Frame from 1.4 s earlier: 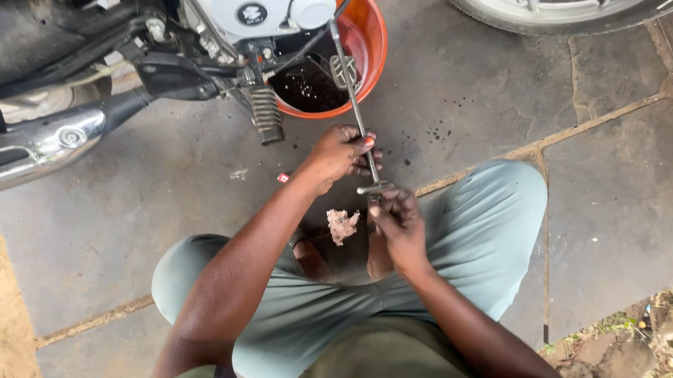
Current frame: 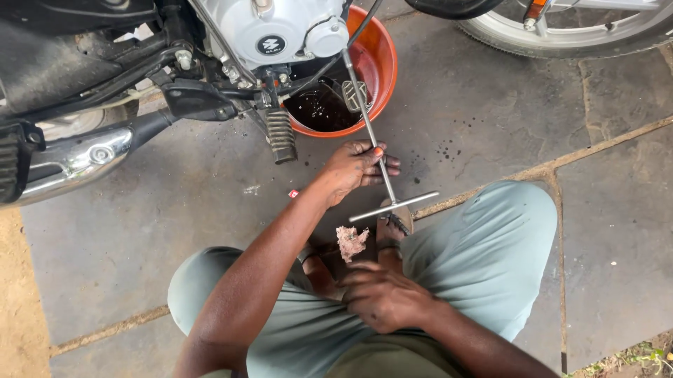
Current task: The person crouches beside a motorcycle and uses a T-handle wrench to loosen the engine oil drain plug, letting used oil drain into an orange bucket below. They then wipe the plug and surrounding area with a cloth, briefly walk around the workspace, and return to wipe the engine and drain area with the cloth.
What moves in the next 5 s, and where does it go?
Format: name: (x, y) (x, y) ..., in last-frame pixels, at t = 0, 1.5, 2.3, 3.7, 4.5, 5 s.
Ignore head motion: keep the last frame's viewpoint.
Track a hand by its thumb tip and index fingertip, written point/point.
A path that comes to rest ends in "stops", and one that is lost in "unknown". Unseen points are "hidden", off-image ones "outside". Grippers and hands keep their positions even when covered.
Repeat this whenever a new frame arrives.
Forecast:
metal T-handle wrench: (371, 134) (365, 150) (341, 152) (363, 132) (362, 136) (370, 139)
left hand: (381, 148)/(388, 150) (364, 130)/(368, 127) (344, 131)/(339, 141) (360, 116)/(370, 112) (371, 126)/(369, 116) (372, 123)/(375, 118)
right hand: (369, 275)/(366, 254) (376, 188)/(362, 187) (346, 186)/(346, 184) (372, 183)/(363, 177) (367, 191)/(349, 189) (378, 183)/(357, 186)

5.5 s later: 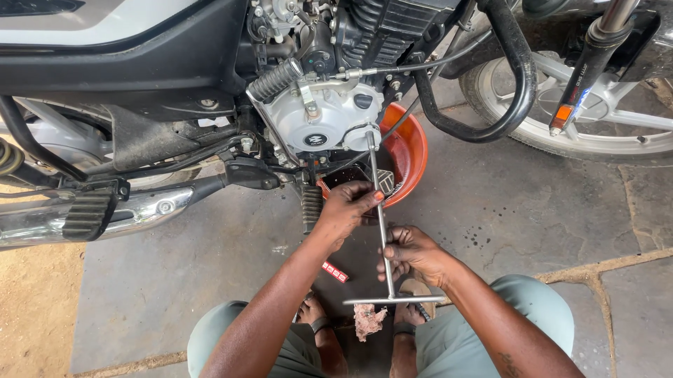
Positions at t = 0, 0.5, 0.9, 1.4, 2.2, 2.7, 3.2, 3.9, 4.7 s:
metal T-handle wrench: (381, 218) (377, 218) (380, 225) (383, 225) (380, 226) (361, 224) (361, 225) (357, 215) (339, 260)
left hand: (380, 193)/(382, 192) (374, 196)/(382, 190) (376, 207)/(386, 197) (379, 205)/(389, 196) (382, 210)/(386, 202) (355, 208)/(363, 200) (358, 202)/(361, 196) (353, 181)/(359, 186) (299, 228)/(299, 223)
right hand: (385, 250)/(380, 250) (380, 248)/(371, 246) (380, 256)/(374, 256) (383, 251)/(377, 250) (376, 250)/(376, 252) (365, 255)/(355, 249) (364, 247)/(351, 251) (362, 239)/(357, 238) (377, 290)/(373, 282)

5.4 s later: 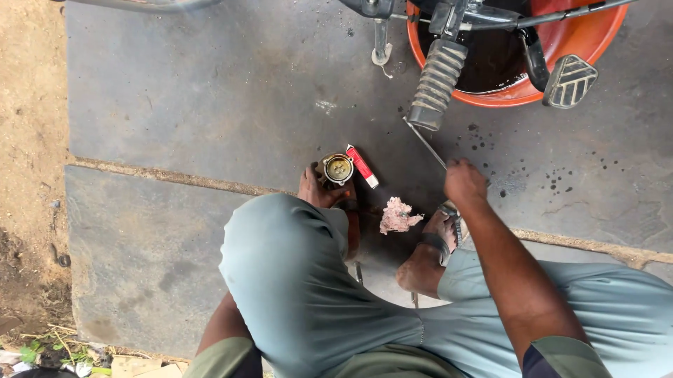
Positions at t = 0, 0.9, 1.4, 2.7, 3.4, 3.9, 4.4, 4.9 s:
metal T-handle wrench: (433, 153) (464, 156) stops
pink cloth rag: (399, 216) (399, 216) (399, 216) (391, 216) (449, 152) (443, 118) (428, 94) (430, 92)
round silver oil filter cover: (338, 168) (334, 158) (335, 153) (324, 130) (324, 123) stops
small red and white box: (362, 166) (353, 161) (361, 139) (372, 136) stops
left hand: (347, 193)/(316, 164) (329, 154)/(330, 165) (325, 145)/(332, 165) (329, 155)/(301, 112) (378, 202)/(358, 125) (449, 165)/(475, 114) (413, 132)/(431, 96) (414, 121)/(418, 105)
right hand: (455, 177)/(451, 170) (361, 181)/(362, 180) (354, 154)/(357, 149) (385, 213)/(397, 198) (473, 151)/(482, 127) (608, 114)/(594, 110) outside outside/(659, 22)

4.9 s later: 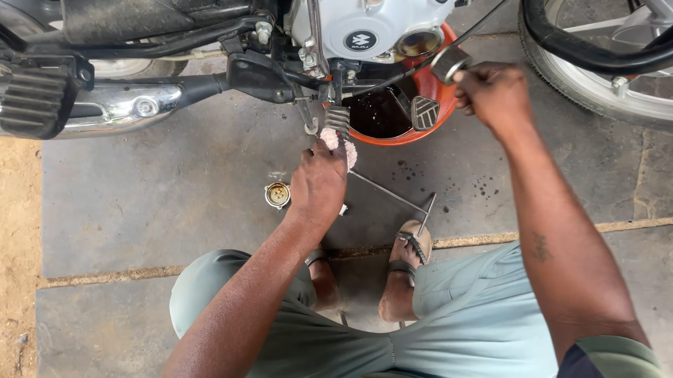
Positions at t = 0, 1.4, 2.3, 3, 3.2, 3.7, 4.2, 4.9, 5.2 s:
cylindrical oil filter: (451, 64) hidden (434, 94) (434, 84) (434, 81) (431, 94) (427, 107) (431, 96) hidden
right hand: (460, 74)/(457, 81) (407, 85)/(416, 48) (434, 109)/(435, 103) (429, 112)/(431, 109) (441, 81)/(434, 81) (430, 113)/(432, 110) (432, 115)/(433, 111) (438, 106)/(437, 101) (433, 121)/(439, 117)

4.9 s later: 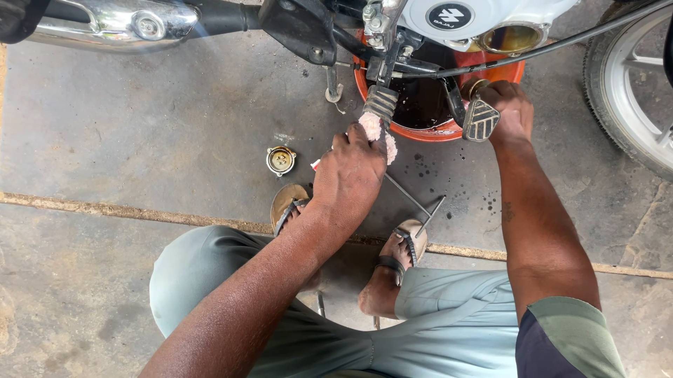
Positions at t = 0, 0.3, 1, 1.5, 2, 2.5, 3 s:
pink cloth rag: (379, 135) (379, 136) (378, 135) (380, 132) (369, 131) (229, 143) (196, 188)
cylindrical oil filter: (476, 89) hidden hidden hidden (485, 127) (356, 156) hidden
left hand: (357, 162)/(360, 147) (357, 162)/(360, 147) (359, 160)/(364, 145) (358, 158)/(364, 141) (349, 155)/(356, 135) (238, 136)/(222, 104) (210, 215)/(207, 200)
right hand: (481, 103)/(482, 97) (468, 118)/(475, 114) (484, 123)/(481, 121) (480, 123)/(482, 123) (489, 134)/(491, 134) (362, 159)/(364, 154) (223, 170)/(237, 166)

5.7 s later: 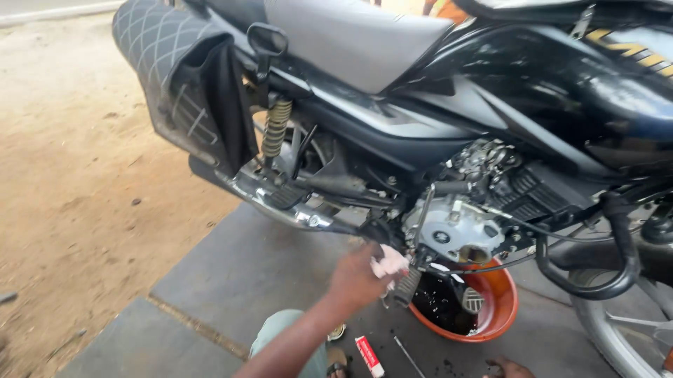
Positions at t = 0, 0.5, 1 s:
pink cloth rag: (390, 262) (427, 294) (450, 339)
left hand: (394, 274)/(376, 254) (408, 308)/(417, 303) (436, 363)/(451, 327)

